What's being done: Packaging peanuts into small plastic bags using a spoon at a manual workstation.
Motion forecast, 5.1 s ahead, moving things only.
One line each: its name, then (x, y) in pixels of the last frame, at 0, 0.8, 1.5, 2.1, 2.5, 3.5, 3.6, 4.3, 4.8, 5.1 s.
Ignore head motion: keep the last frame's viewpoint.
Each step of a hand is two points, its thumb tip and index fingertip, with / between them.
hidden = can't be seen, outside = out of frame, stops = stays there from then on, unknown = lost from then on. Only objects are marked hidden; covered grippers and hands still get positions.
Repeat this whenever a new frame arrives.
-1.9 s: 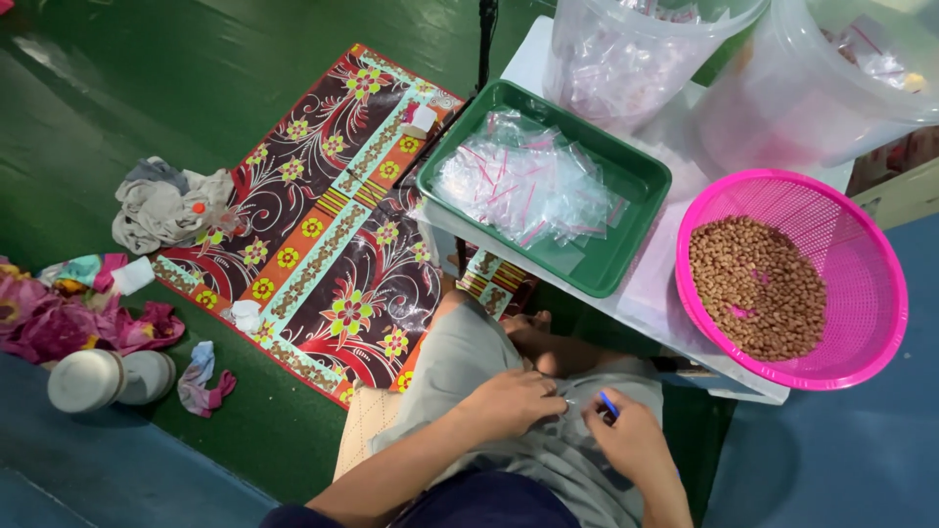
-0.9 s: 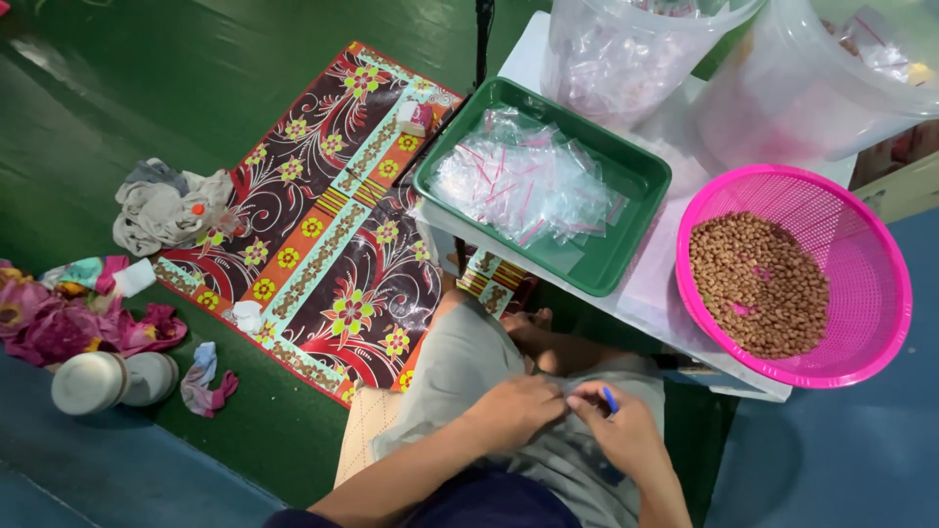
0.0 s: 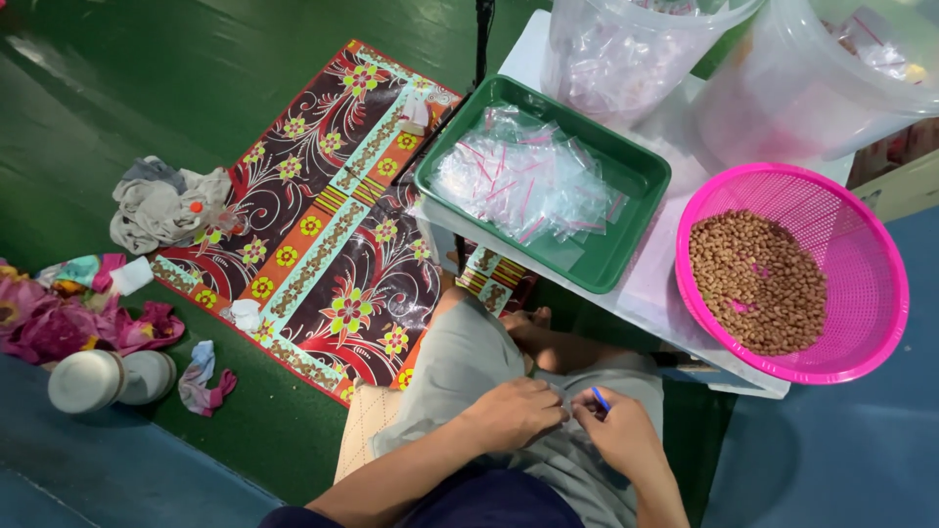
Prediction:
left hand: (554, 422)/(561, 414) (553, 422)/(552, 415) (548, 423)/(552, 416) (552, 424)/(551, 416) (548, 425)/(551, 418) (551, 428)/(546, 421) stops

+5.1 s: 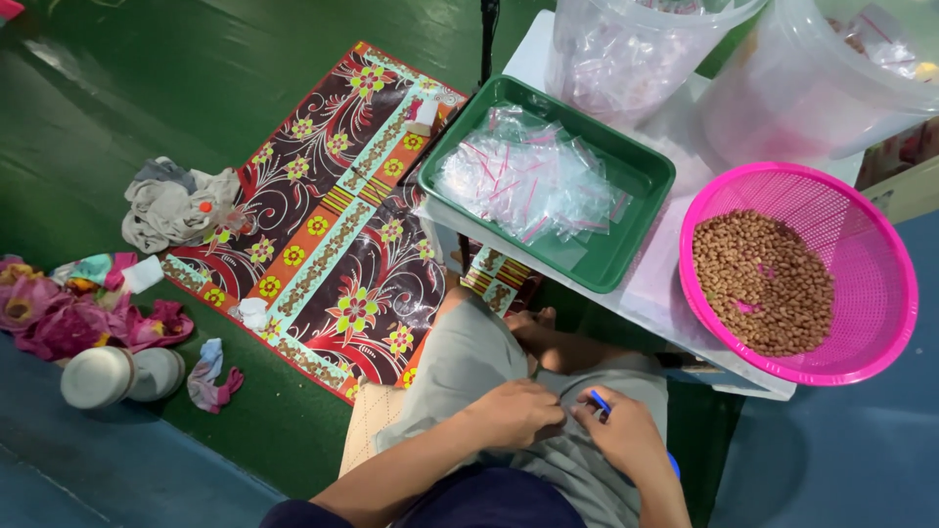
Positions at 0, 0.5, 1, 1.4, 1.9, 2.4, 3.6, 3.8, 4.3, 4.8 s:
right hand: (578, 414)/(581, 404) (576, 416)/(580, 406) (575, 418)/(580, 407) (575, 418)/(579, 406) (574, 420)/(578, 407) (576, 419)/(582, 418) stops

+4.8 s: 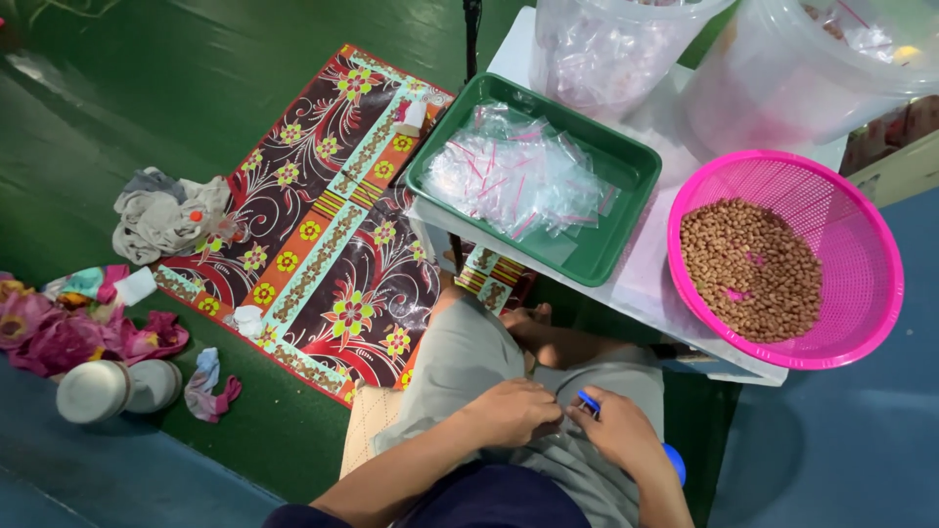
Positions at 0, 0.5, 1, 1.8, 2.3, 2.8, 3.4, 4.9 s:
blue plastic spoon: (591, 403) (589, 404) (682, 409) (743, 292) (771, 309) (768, 342) (586, 368) (588, 411)
small clear zip bag: (563, 421) (563, 422) (535, 398) (534, 348) (556, 335) (557, 324) (533, 322) (544, 396)
left hand: (553, 427)/(547, 420) (549, 426)/(548, 419) (538, 389)/(534, 383) (529, 354)/(528, 348) (547, 339)/(546, 335) (553, 326)/(548, 318) (541, 331)/(524, 318) (544, 405)/(547, 398)
right hand: (572, 413)/(581, 416) (571, 415)/(578, 415) (752, 409)/(715, 375) (760, 315)/(753, 305) (792, 340)/(784, 323) (812, 387)/(793, 362) (599, 424)/(594, 400) (563, 409)/(563, 397)

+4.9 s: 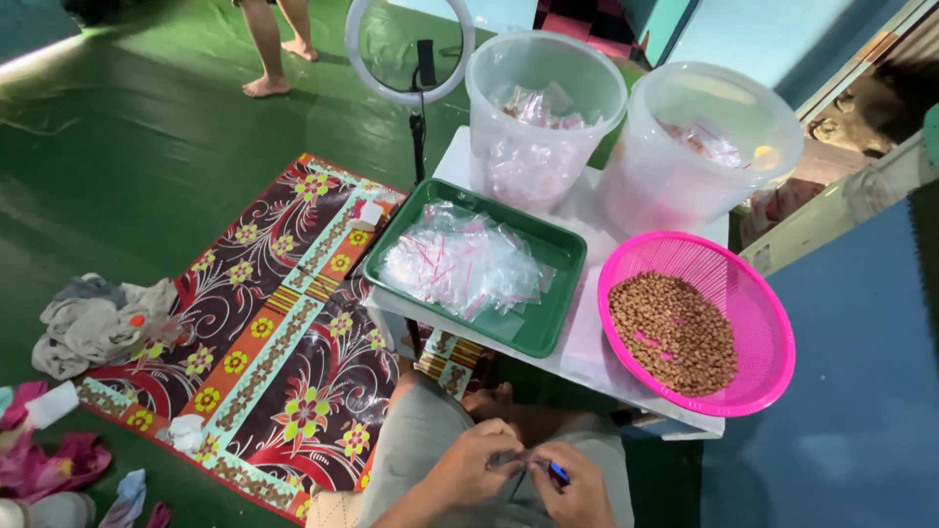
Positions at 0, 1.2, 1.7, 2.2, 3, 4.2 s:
blue plastic spoon: (558, 472) (671, 418) (590, 467) (585, 464) (577, 459) (568, 451)
small clear zip bag: (516, 461) (574, 346) hidden hidden hidden hidden
small clear zip bag: hidden hidden hidden hidden (456, 287) (523, 440)
left hand: (518, 468)/(520, 460) (462, 428)/(457, 408) (475, 296)/(466, 266) (454, 283)/(455, 280) (462, 295)/(447, 274) (518, 448)/(520, 440)
right hand: (535, 473)/(534, 462) (692, 423)/(710, 409) (581, 464)/(592, 453) (570, 460)/(583, 453) (552, 465)/(558, 460) (524, 456)/(529, 448)

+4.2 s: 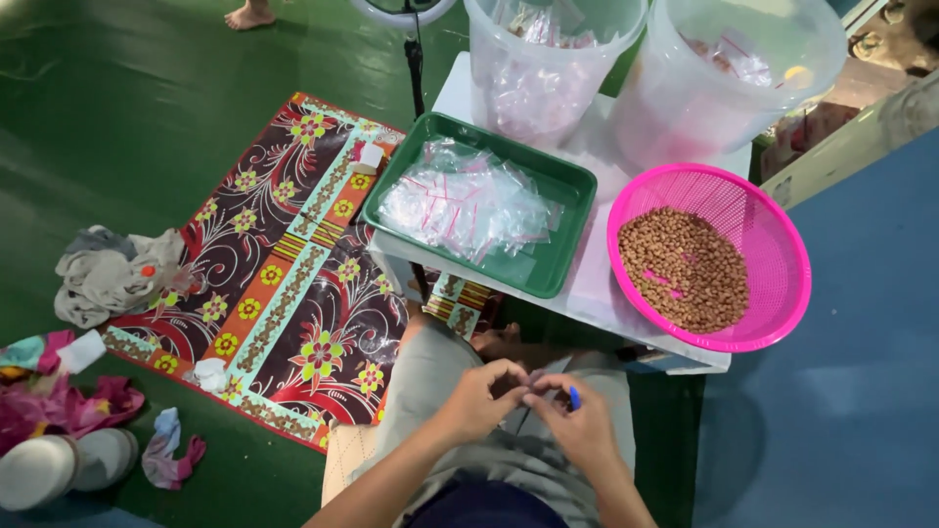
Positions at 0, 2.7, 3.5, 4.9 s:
blue plastic spoon: (574, 397) (431, 500) (693, 305) (711, 313)
small clear zip bag: (528, 387) (504, 417) (493, 370) (516, 385)
left hand: (523, 395)/(525, 387) (510, 406)/(504, 402) (480, 380)/(484, 372) (498, 386)/(501, 380)
right hand: (529, 403)/(534, 394) outside (703, 327)/(707, 313) (744, 348)/(738, 337)

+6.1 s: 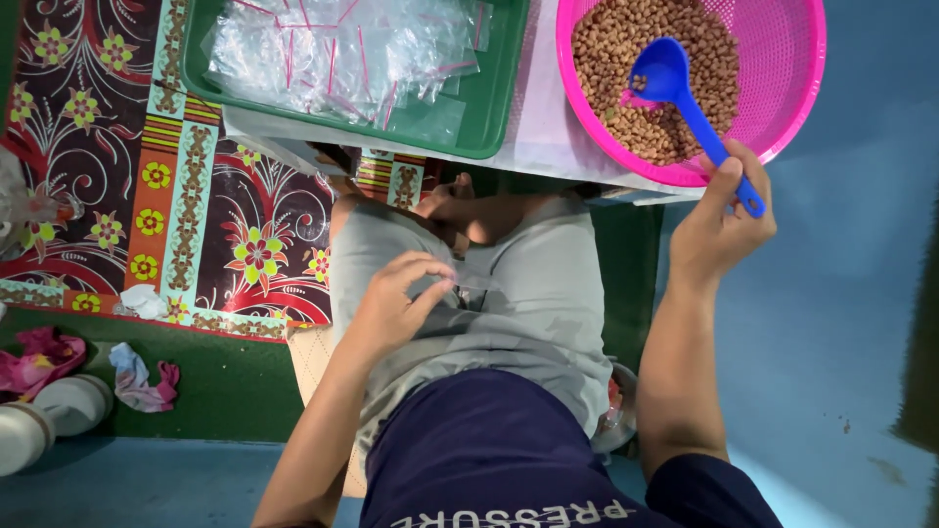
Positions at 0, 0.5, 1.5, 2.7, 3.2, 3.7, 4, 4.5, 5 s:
blue plastic spoon: (697, 122) (631, 179) (549, 284) (510, 286) (535, 264) outside (642, 176) (575, 304) (557, 294)
small clear zip bag: (467, 279) (435, 228) (423, 229) (462, 288) (473, 277) hidden hidden hidden hidden
left hand: (449, 286)/(449, 275) (433, 249)/(432, 239) (431, 253)/(422, 242) (455, 293)/(459, 281) (467, 290)/(466, 269) (456, 298)/(459, 285) (439, 314)/(444, 301) (391, 140)/(380, 130) (334, 46)/(337, 19)
right hand: (733, 160)/(731, 142) (706, 224)/(692, 206) (594, 316)/(571, 296) (477, 291)/(474, 282) (493, 273)/(498, 271) outside (544, 115)/(620, 45) (534, 295)/(544, 283) (526, 299)/(528, 280)

